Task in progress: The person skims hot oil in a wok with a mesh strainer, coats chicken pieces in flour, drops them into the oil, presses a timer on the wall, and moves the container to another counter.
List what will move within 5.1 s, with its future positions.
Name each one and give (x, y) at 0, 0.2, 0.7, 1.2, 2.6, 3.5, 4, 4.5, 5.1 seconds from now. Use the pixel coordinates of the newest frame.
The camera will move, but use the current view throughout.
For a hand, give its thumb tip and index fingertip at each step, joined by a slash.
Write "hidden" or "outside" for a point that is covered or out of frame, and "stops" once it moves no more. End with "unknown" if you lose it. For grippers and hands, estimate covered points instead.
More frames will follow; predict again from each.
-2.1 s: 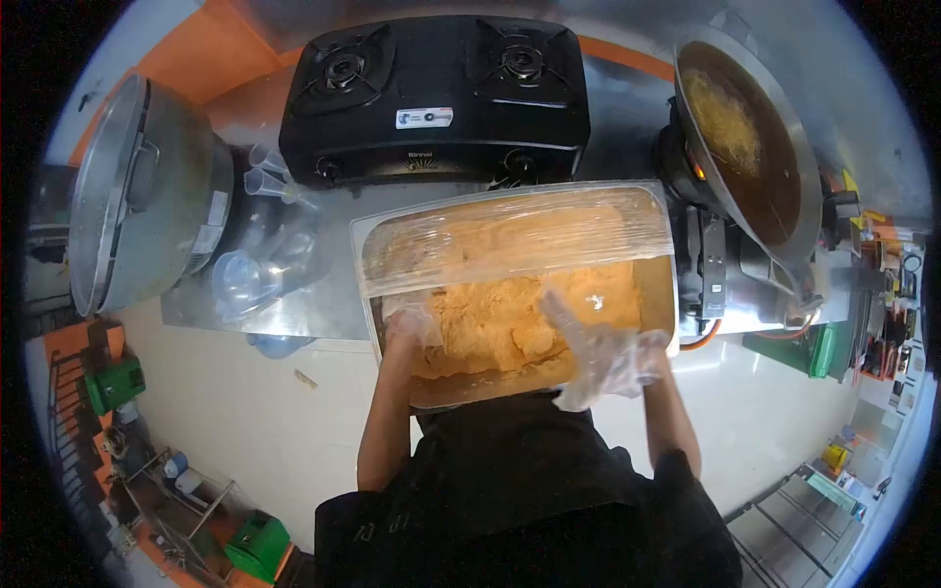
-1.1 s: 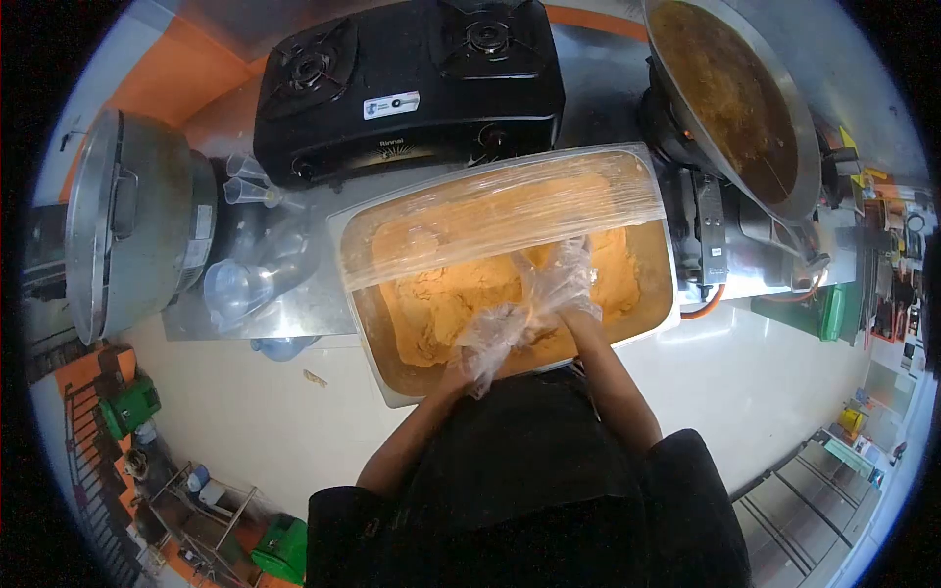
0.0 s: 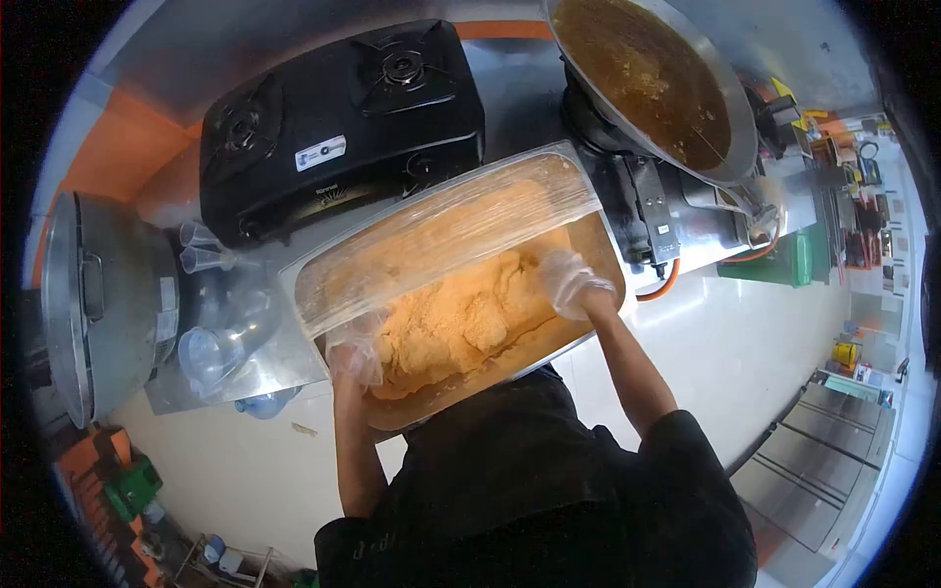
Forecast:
flour-coated chicken piece: hidden (513, 283) (563, 272) (539, 268) (555, 281) (553, 270) (539, 275) (549, 281) (563, 288)
flour-coated chicken piece: hidden (424, 308) (465, 295) (465, 301) (473, 282) (481, 284) (509, 273) (532, 263) hidden
left hand: (387, 323)/(374, 305) (429, 326)/(415, 303) (459, 313)/(450, 287) (456, 301)/(448, 287) (444, 308)/(450, 284) (489, 267)/(471, 256) (516, 268)/(507, 269) (527, 251)/(521, 252) (507, 334)/(509, 303)
right hand: (541, 274)/(542, 264) (511, 291)/(512, 278) (569, 271)/(568, 267) (546, 281)/(542, 251) (565, 282)/(573, 289) (559, 275)/(559, 279) (553, 283)/(554, 283) (523, 300)/(532, 283) (595, 293)/(594, 272)

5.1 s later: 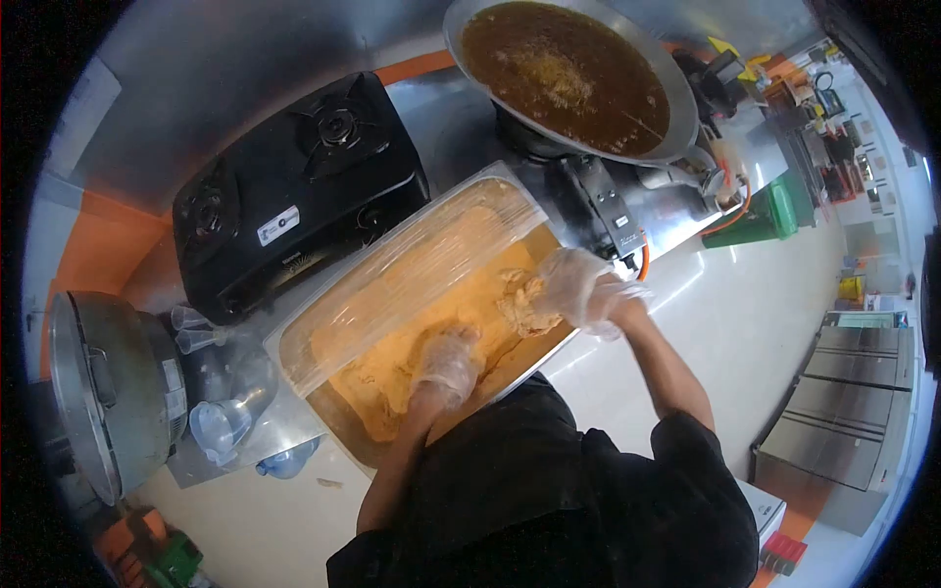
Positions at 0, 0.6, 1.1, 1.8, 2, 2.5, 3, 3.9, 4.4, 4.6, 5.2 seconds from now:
flour-coated chicken piece: (522, 306) (595, 54) (559, 64) hidden hidden hidden hidden hidden hidden hidden hidden
flour-coated chicken piece: hidden hidden hidden hidden hidden hidden (478, 315) (493, 315) (507, 322) (507, 358) (482, 318)
left hand: (479, 360)/(477, 330) (470, 363)/(463, 361) (448, 365)/(442, 349) (435, 349)/(417, 340) (435, 351)/(434, 349) (410, 388)/(404, 378) (382, 403)/(365, 395) (409, 370)/(394, 354) (434, 354)/(421, 326) (442, 311)/(445, 308) (440, 360)/(410, 341)
right hand: (551, 305)/(546, 284) (609, 49)/(612, 36) (592, 28)/outside (453, 365)/(479, 285) (445, 340)/(504, 274) (446, 341)/(442, 295) (479, 308)/(486, 301) (499, 317)/(495, 303) (510, 333)/(515, 302) (509, 363)/(503, 319) (493, 325)/(497, 297)

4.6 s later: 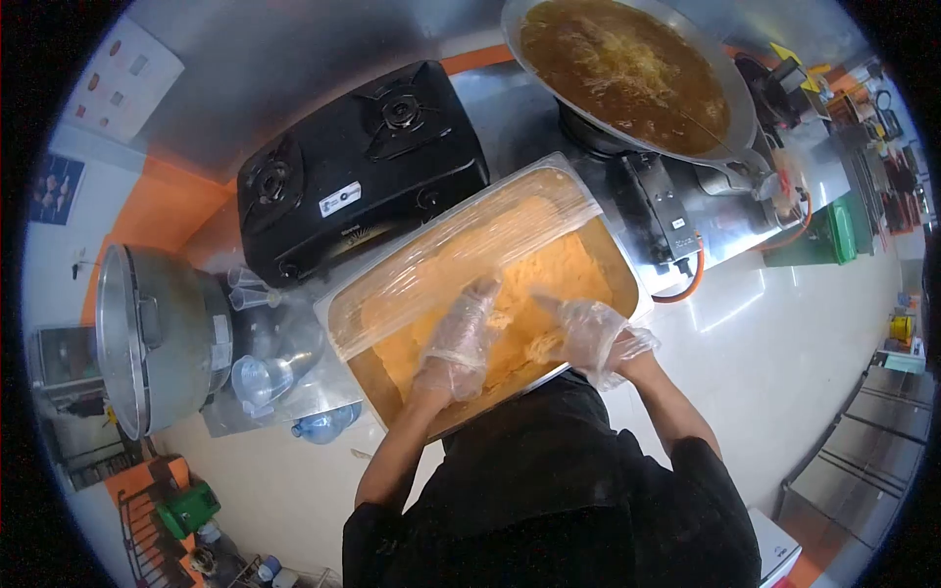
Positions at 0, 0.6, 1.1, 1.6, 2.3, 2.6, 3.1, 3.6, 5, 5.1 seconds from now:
flour-coated chicken piece: (545, 344) (528, 304) (543, 305) (548, 297) (531, 275) (547, 307) (566, 286) (660, 67) hidden hidden
left hand: (487, 291)/(492, 290) (480, 338)/(454, 318) (443, 343)/(432, 333) (452, 323)/(447, 325) (453, 339)/(448, 338) (446, 339)/(441, 337) (435, 346)/(432, 346) (420, 358)/(416, 352) (443, 387)/(441, 387) (454, 396)/(452, 395)
right hand: (546, 349)/(547, 306) (538, 311)/(545, 285) (555, 303)/(562, 289) (576, 302)/(575, 289) (529, 312)/(525, 294) (552, 293)/(549, 276) (581, 275)/(570, 257) (675, 50)/(670, 36) (512, 284)/(522, 257) (512, 281)/(526, 247)

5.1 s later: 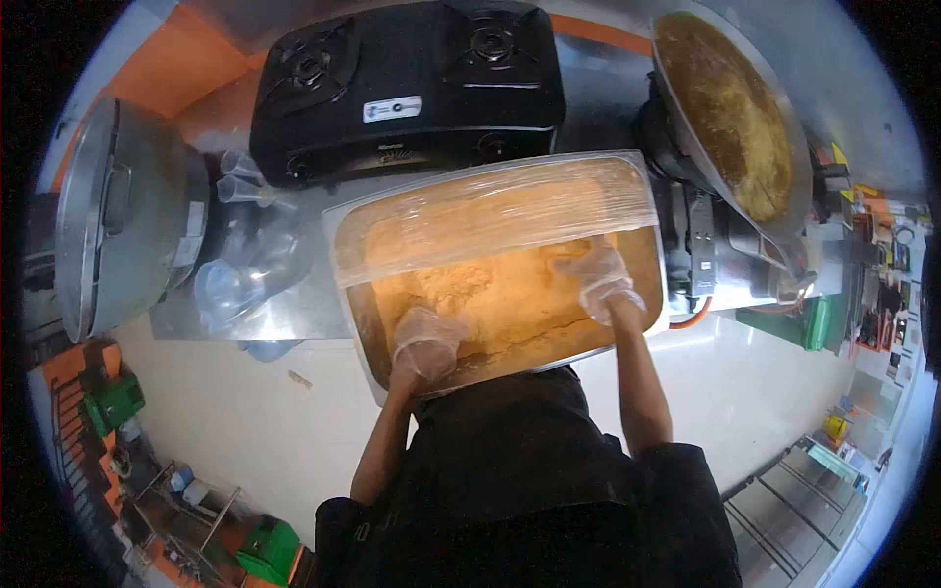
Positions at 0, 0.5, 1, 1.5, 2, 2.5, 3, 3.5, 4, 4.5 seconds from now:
flour-coated chicken piece: (562, 262) (559, 262) (579, 262) (590, 280) (602, 308) (570, 317) (591, 295) (618, 279) (633, 281) (789, 170)
left hand: (437, 356)/(434, 354) (455, 340)/(453, 329) (420, 328)/(426, 316) (451, 333)/(430, 299) (552, 296)/(536, 253) (547, 334)/(540, 283) (472, 324)/(437, 301) (471, 314)/(432, 271) (464, 307)/(438, 268) (499, 313)/(471, 275)
right hand: (558, 266)/(579, 236) (566, 281)/(574, 245) (577, 254)/(588, 239) (605, 292)/(607, 276) (601, 321)/(604, 282) (576, 312)/(587, 294) (603, 298)/(603, 283) (643, 284)/(638, 264) (659, 286)/(662, 260) (835, 182)/(827, 145)

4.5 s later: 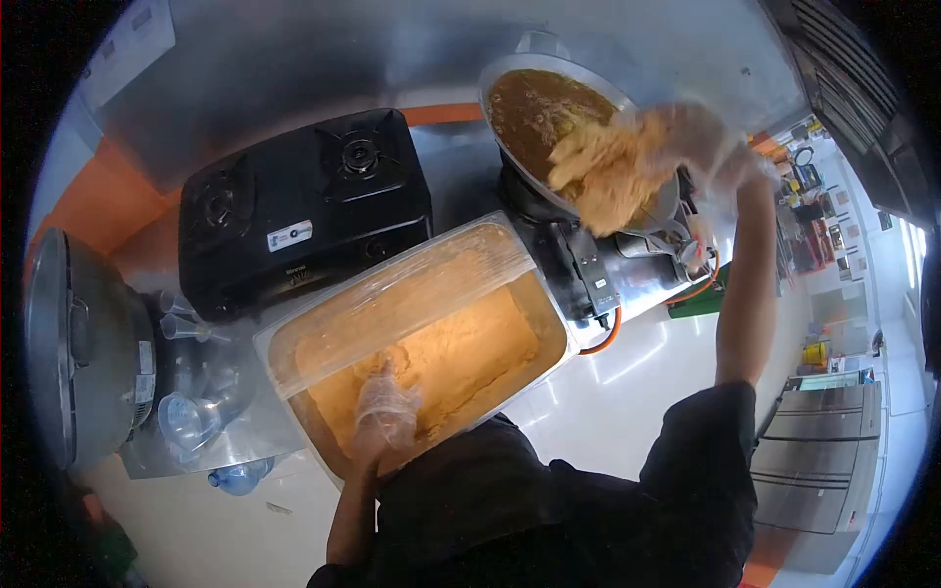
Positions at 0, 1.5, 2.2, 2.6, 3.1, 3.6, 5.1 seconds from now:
left hand: (420, 388)/(389, 364) (411, 399)/(411, 385) (389, 373)/(383, 352) (378, 409)/(373, 395) (359, 389)/(354, 392) (356, 379)/(350, 394) (364, 389)/(353, 422)
right hand: (649, 156)/(635, 130) (477, 366)/(472, 347) (409, 403)/(405, 399) (319, 59)/(335, 4) outside outside outside

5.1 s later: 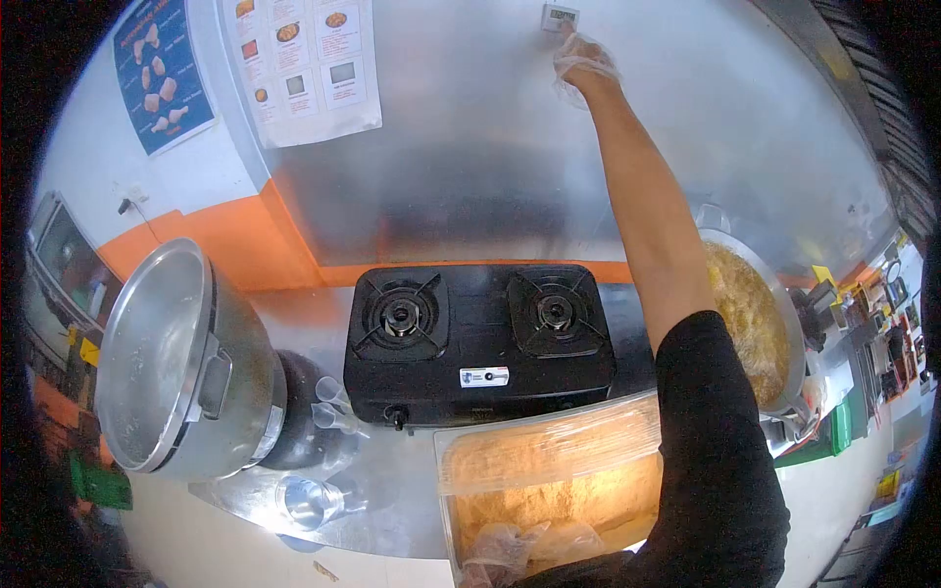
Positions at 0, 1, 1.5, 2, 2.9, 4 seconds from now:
left hand: (543, 532)/(516, 554) (543, 527)/(515, 550) (537, 542)/(526, 537) (546, 525)/(536, 524) (549, 551)/(542, 540) (575, 523)/(579, 511)
right hand: (560, 40)/(567, 31) (551, 42)/(555, 26) (531, 98)/(545, 89) (575, 561)/(550, 534) outside (616, 573)/(611, 570)

